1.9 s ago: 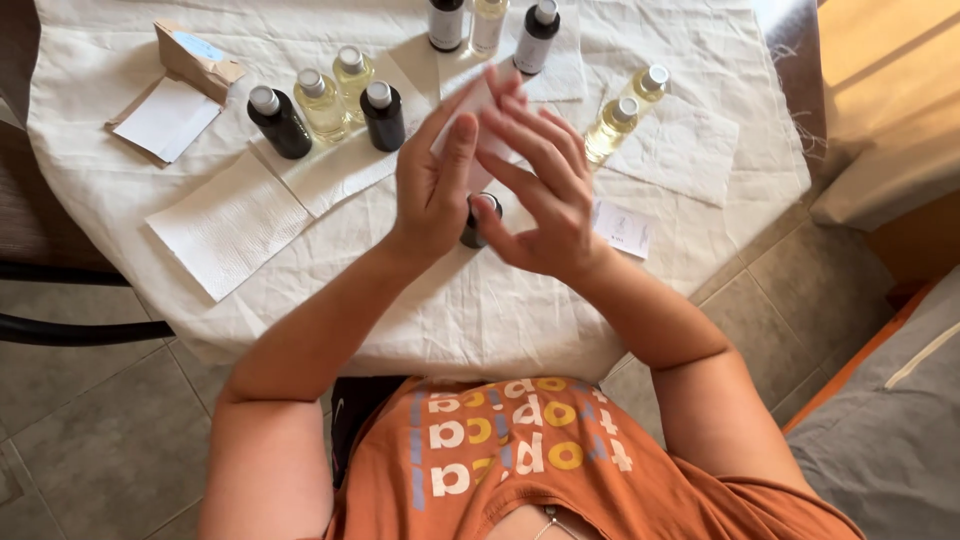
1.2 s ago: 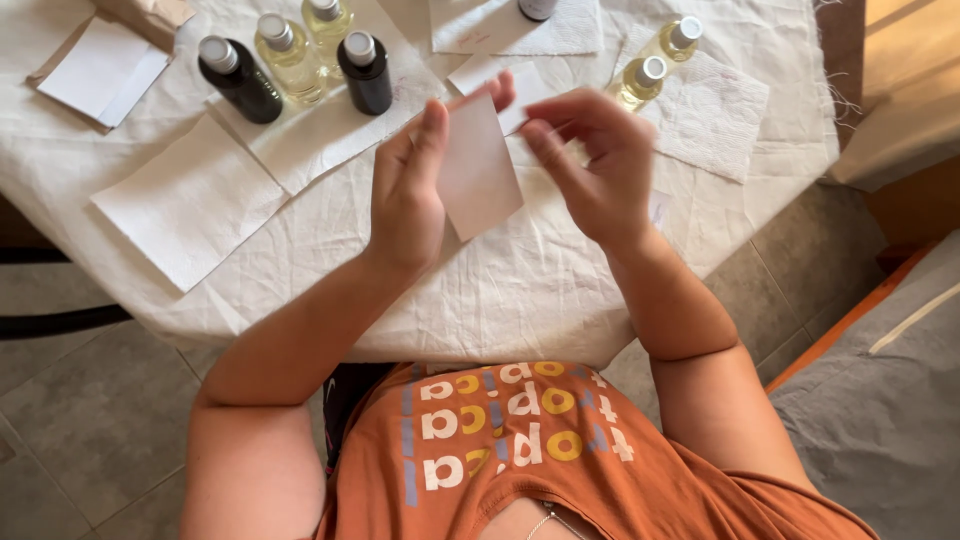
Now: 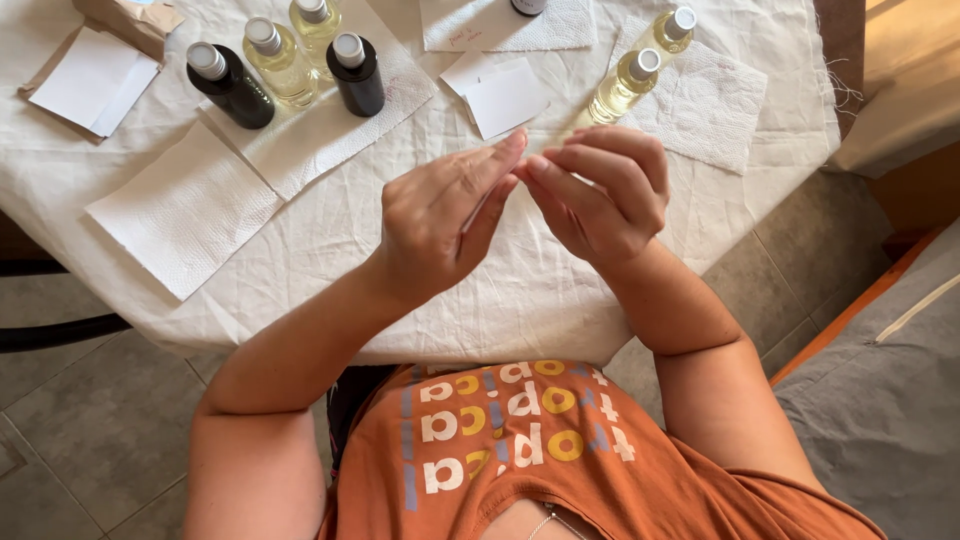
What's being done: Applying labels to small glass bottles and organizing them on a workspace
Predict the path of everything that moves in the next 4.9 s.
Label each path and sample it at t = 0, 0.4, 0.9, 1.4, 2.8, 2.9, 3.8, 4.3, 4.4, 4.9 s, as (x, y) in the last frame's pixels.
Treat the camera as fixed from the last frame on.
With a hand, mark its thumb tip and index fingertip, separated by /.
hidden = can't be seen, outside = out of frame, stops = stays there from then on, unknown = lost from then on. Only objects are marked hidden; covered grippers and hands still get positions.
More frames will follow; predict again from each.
white printed label: (480, 213) (482, 220) (481, 219) (480, 221) (485, 236) stops
left hand: (516, 178)/(526, 145) (515, 186)/(525, 153) (513, 185)/(523, 152) (513, 182)/(526, 151) (515, 200)/(528, 168) (516, 197)/(529, 166) (516, 194)/(527, 160) stops
right hand: (523, 163)/(529, 159) (528, 170)/(522, 172) (525, 171)/(519, 173) (523, 166)/(519, 170) (527, 180)/(535, 181) (529, 178)/(533, 180) (525, 179)/(526, 179) stops

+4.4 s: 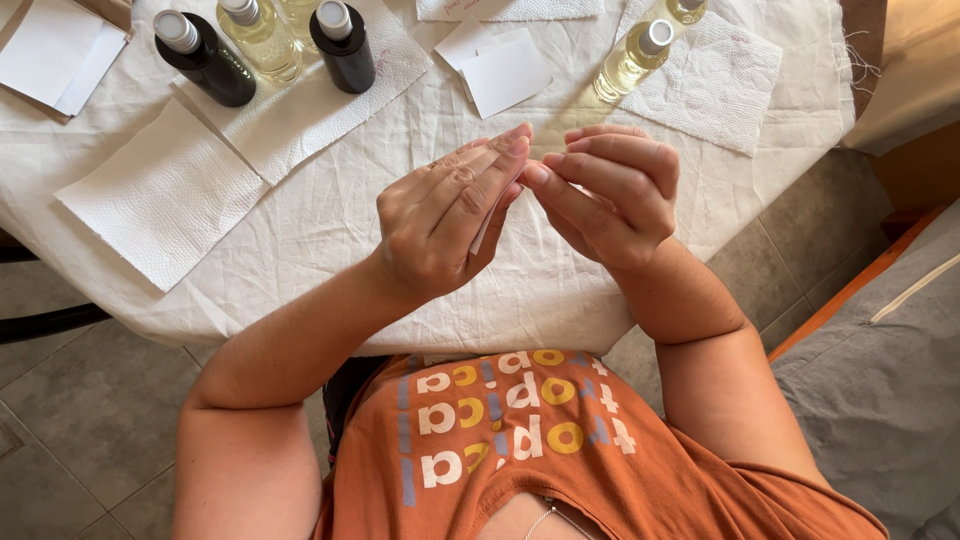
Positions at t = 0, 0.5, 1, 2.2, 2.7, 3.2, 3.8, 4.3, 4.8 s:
white printed label: (485, 226) (486, 226) (487, 225) (491, 266) (494, 272) (491, 269) stops
left hand: (517, 182)/(530, 146) (519, 182)/(532, 145) (517, 181)/(529, 146) (535, 215)/(544, 178) (529, 229)/(546, 188) (525, 224)/(542, 187) (520, 227)/(531, 184) stops
right hand: (531, 164)/(525, 168) (531, 163)/(527, 169) (529, 164)/(527, 166) (546, 206)/(536, 214) (554, 218)/(540, 229) (552, 214)/(541, 222) (558, 212)/(544, 214) stops

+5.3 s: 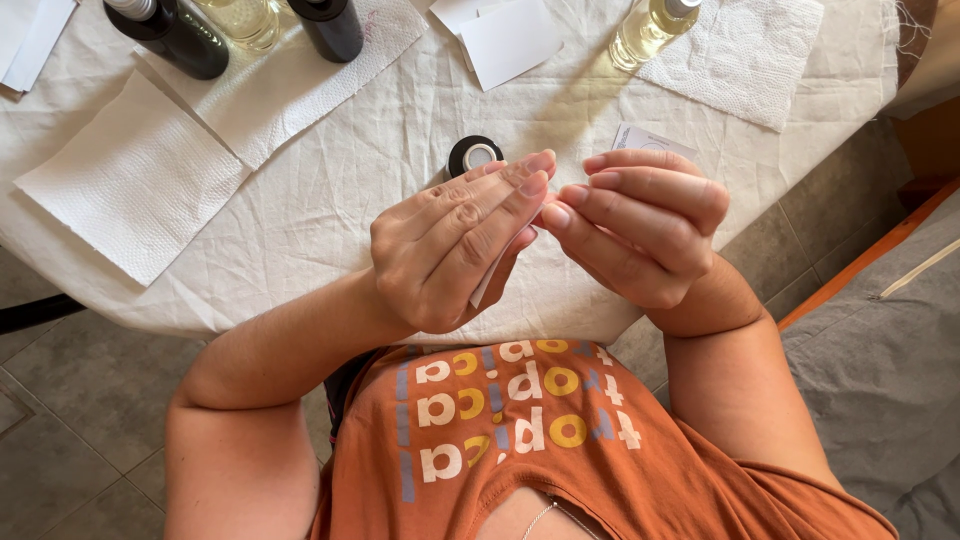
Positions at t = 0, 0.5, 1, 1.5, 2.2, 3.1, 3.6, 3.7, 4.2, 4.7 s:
white printed label: (494, 272) (489, 281) (492, 285) (491, 283) (491, 282) (492, 276) (491, 273) (491, 273) (491, 273) (470, 210)
left hand: (522, 232)/(536, 182) (527, 243)/(545, 199) (528, 250)/(544, 201) (527, 245)/(541, 200) (530, 245)/(540, 199) (528, 235)/(541, 189) (530, 233)/(540, 182) (526, 232)/(540, 182) (527, 232)/(537, 180) (522, 222)/(533, 174)
right hand: (566, 208)/(550, 212) (546, 218)/(562, 217) (556, 225)/(557, 224) (555, 218)/(555, 220) (553, 218)/(556, 220) (561, 211)/(548, 223) (572, 216)/(547, 222) (568, 213)/(546, 220) (568, 207)/(547, 218) (548, 206)/(540, 189)

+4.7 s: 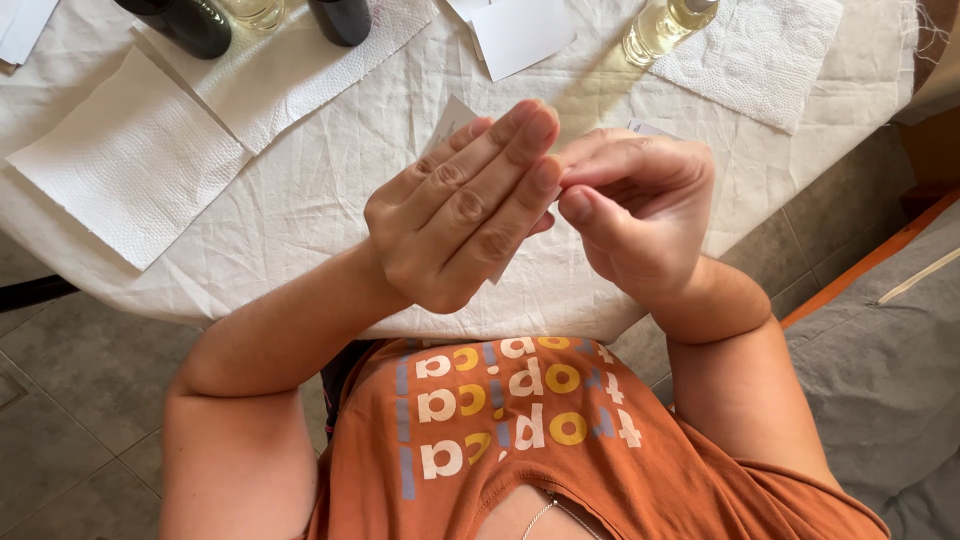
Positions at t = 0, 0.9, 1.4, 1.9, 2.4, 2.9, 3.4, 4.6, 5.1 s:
white printed label: (487, 202) (491, 201) (489, 203) (490, 203) (489, 244) (501, 261) stops
right hand: (568, 202)/(559, 183) (557, 187)/(557, 175) (558, 193)/(558, 178) (564, 189)/(560, 178) (557, 196)/(569, 192) (585, 199)/(563, 205) stops

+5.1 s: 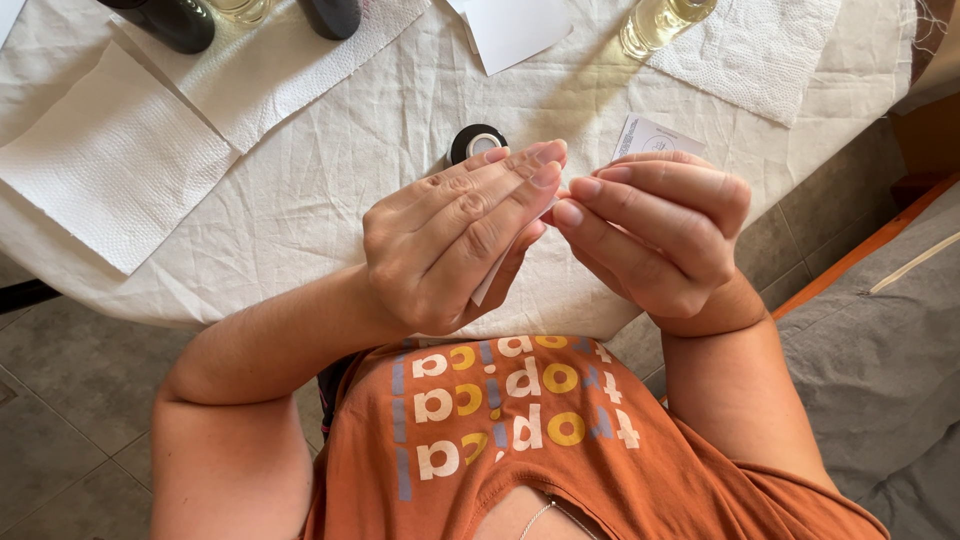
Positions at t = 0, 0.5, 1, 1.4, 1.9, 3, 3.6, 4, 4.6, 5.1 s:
left hand: (533, 226)/(552, 180) (533, 224)/(554, 179) (532, 220)/(546, 172) (537, 219)/(552, 170) (545, 217)/(555, 167) stops

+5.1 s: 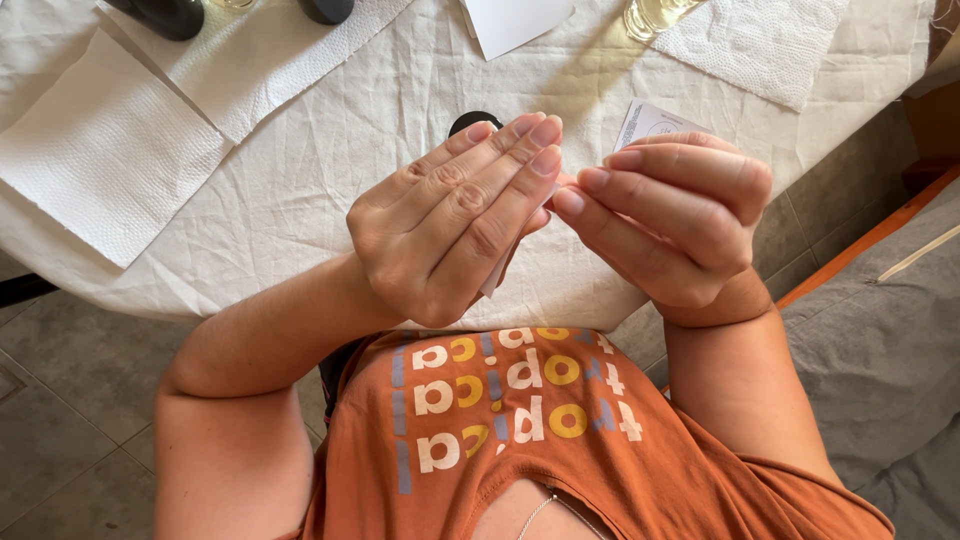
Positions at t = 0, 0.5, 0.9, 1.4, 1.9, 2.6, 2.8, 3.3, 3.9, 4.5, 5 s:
white printed label: (498, 267) (497, 266) (497, 266) (498, 265) (494, 262) (489, 202) (496, 228) (510, 225) (344, 52) (374, 142) (500, 92)
white label backing paper: hidden hidden hidden hidden hidden (492, 204) (500, 227) (534, 224) (521, 65) (506, 29) hidden
left hand: (547, 207)/(554, 155) (544, 206)/(553, 154) (548, 206)/(553, 152) (546, 205)/(551, 151) (539, 202)/(548, 149) (423, 166)/(557, 133) (541, 173)/(559, 162) (534, 173)/(515, 160) (213, 49)/(174, 30) (265, 108)/(242, 109) (397, 145)/(379, 127)
right hand: (584, 186)/(562, 202) (587, 185)/(564, 200) (587, 181)/(563, 200) (579, 182)/(557, 194) (560, 180)/(560, 180) (558, 163)/(576, 156) (558, 171)/(563, 164) (556, 176)/(564, 162) (578, 121)/(610, 109) (526, 8)/outside (526, 137)/(542, 123)

